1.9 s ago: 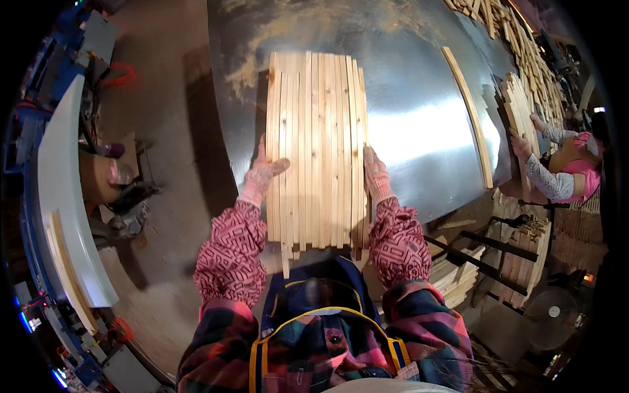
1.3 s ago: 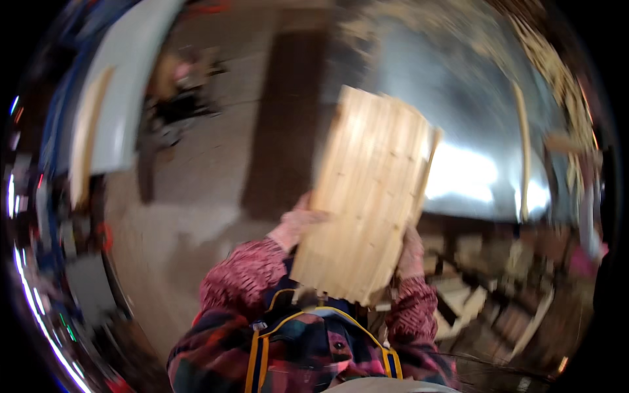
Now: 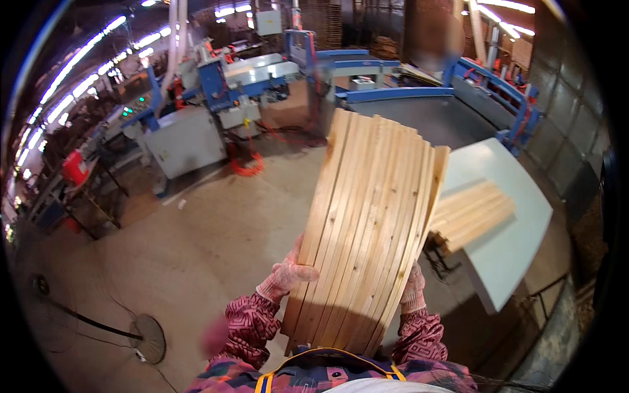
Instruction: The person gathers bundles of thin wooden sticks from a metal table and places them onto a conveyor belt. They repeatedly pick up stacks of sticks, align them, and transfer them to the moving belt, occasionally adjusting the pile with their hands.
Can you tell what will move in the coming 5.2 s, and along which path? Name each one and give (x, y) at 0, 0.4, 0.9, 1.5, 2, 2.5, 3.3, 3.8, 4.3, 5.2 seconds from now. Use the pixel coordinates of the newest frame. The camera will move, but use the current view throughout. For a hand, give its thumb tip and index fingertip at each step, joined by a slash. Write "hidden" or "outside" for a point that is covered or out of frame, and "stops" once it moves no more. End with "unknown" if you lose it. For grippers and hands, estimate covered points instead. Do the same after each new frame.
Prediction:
large bundle of wooden sticks: (364, 231) (337, 237) (416, 311) (420, 321) (428, 317) (428, 323) (443, 358) (436, 351) (425, 343) (430, 339)
left hand: (320, 271)/(312, 230) (292, 283)/(286, 264) (358, 300)/(369, 278) (397, 284)/(401, 282) (406, 288)/(405, 264) (405, 302)/(413, 269) outside/(458, 366) (325, 314)/(322, 295) (404, 322)/(420, 296) (453, 333)/(466, 306)
right hand: (403, 267)/(400, 253) (393, 258)/(384, 250) (451, 343)/(436, 334) (448, 359)/(455, 349) (457, 359)/(475, 354) (447, 354)/(464, 340) outside outside outside/(470, 392) unknown

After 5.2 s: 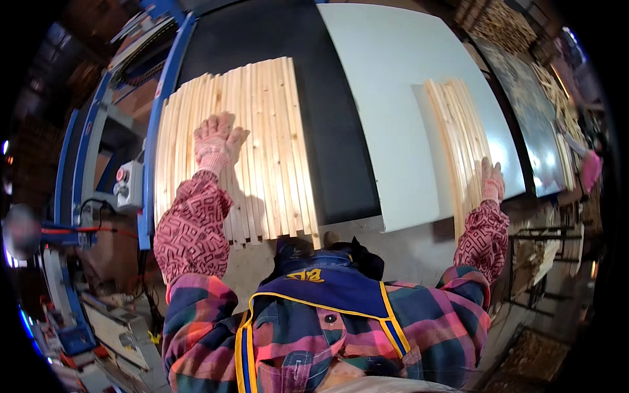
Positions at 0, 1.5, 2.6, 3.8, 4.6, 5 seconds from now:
small bundle of wooden sticks: (464, 147) (349, 149) (346, 154) (340, 149) (337, 144) (337, 144)
thin wooden stick: hidden hidden (369, 105) (403, 112) stops
thin wooden stick: hidden hidden hidden hidden (295, 157) (337, 114)
left hand: (239, 132)/(224, 116) (312, 134)/(336, 145) (337, 179)/(325, 158) (337, 208)/(318, 181) (269, 188)/(275, 160) (192, 211)/(184, 187)
right hand: (486, 158)/(500, 164) (340, 239)/(332, 212) (396, 203)/(402, 181) (358, 165)/(369, 141) (312, 237)/(315, 214) (363, 165)/(358, 149)

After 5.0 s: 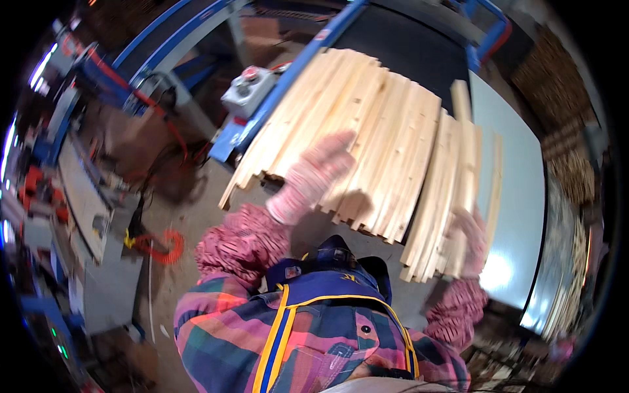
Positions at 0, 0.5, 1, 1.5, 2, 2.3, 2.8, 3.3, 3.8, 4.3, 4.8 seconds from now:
large bundle of wooden sticks: (344, 142) (344, 142) (344, 142) (351, 138) (357, 140) stops
small bundle of wooden sticks: (440, 198) (440, 198) (440, 198) (440, 198) (440, 198) (440, 198) (440, 198) (440, 198) (440, 198) (440, 198) (440, 182)
thin wooden stick: (467, 172) (488, 190) (483, 204) stops
red marking crayon: hidden hidden (293, 152) (382, 186) hidden hidden hidden hidden (225, 130) (240, 128) (237, 122)
left hand: (344, 165)/(346, 140) (235, 133)/(237, 128) (278, 159)/(285, 147) (288, 169)/(294, 138) (267, 191)/(279, 158) (257, 202)/(272, 169) (259, 199)/(272, 169) (235, 126)/(235, 109) (225, 130)/(228, 117) (239, 132)/(238, 128) (229, 112)/(217, 96)
right hand: (465, 218)/(464, 204) (480, 222)/(496, 212) (341, 180)/(342, 155) (370, 185)/(375, 173) (434, 169)/(440, 165) (427, 164)/(431, 168) (290, 114)/(292, 112) (432, 173)/(439, 176) (232, 143)/(233, 131) (239, 150)/(261, 137) (428, 199)/(445, 195)

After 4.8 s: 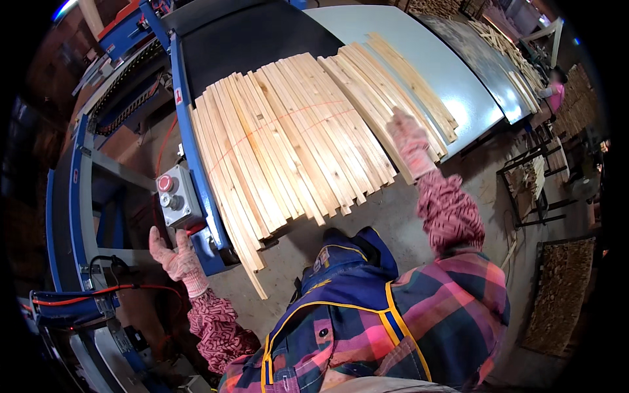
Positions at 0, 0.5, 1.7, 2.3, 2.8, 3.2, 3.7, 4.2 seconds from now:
small bundle of wooden sticks: (378, 106) (368, 111) (302, 13) (302, 13) hidden hidden hidden hidden
thin wooden stick: (419, 79) (419, 79) (468, 159) (515, 144) (535, 145) (538, 128) (535, 112) (519, 97)
thin wooden stick: (413, 88) (413, 88) (454, 152) (511, 144) (532, 145) (536, 126) (533, 110) (516, 97)
left hand: (181, 228)/(156, 227) (185, 203)/(154, 195) (429, 203)/(425, 196) (515, 168)/(511, 157) (534, 157)/(530, 156) (540, 136)/(539, 137) (534, 120)/(534, 121) (520, 105)/(519, 105)
right hand: (388, 127)/(394, 111) (382, 100)/(391, 102) (482, 182)/(452, 183) (506, 178)/(509, 163) (528, 163)/(531, 160) (530, 151)/(531, 147) (536, 130)/(534, 129) (530, 109)/(529, 109)

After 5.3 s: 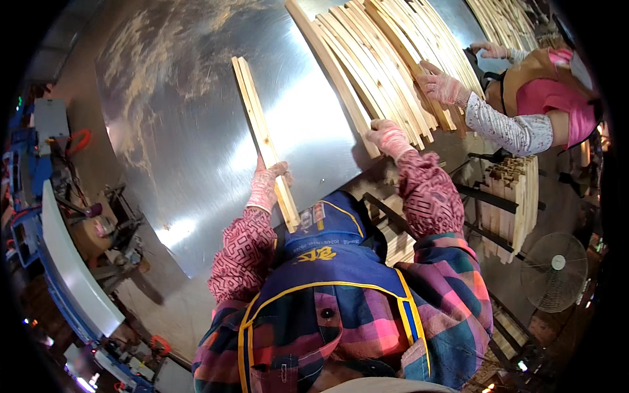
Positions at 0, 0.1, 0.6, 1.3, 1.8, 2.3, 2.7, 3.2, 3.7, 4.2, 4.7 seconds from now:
thin wooden stick: (267, 140) (266, 147) (261, 139) (247, 90) (242, 76) (273, 67) (347, 80) (397, 71) hidden hidden hidden
thin wooden stick: (260, 143) (259, 149) (254, 141) (240, 93) (234, 79) (267, 68) (341, 80) (391, 70) hidden hidden hidden
long wooden slat: (336, 79) (335, 84) (318, 87) outside outside stops
handful of wide wooden slats: (411, 61) (411, 61) (411, 61) (411, 61) (411, 61) (411, 61) (403, 57) (276, 17) (354, 258) (385, 318) (400, 284)
left hand: (286, 168)/(271, 151) (283, 171)/(269, 155) (278, 165)/(265, 150) (275, 123)/(263, 117) (270, 104)/(262, 101) (296, 100)/(265, 92) (357, 123)/(326, 101) (312, 98)/(292, 61) (313, 251)/(336, 232) (373, 323)/(384, 331) (332, 331)/(349, 324)
right hand: (367, 137)/(371, 127) (367, 132)/(367, 127) (340, 152)/(340, 157) outside outside (332, 70)/(341, 51) (416, 73)/(433, 54) (326, 96)/(348, 45) (351, 297)/(345, 249) (365, 337)/(371, 312) (388, 294)/(403, 297)

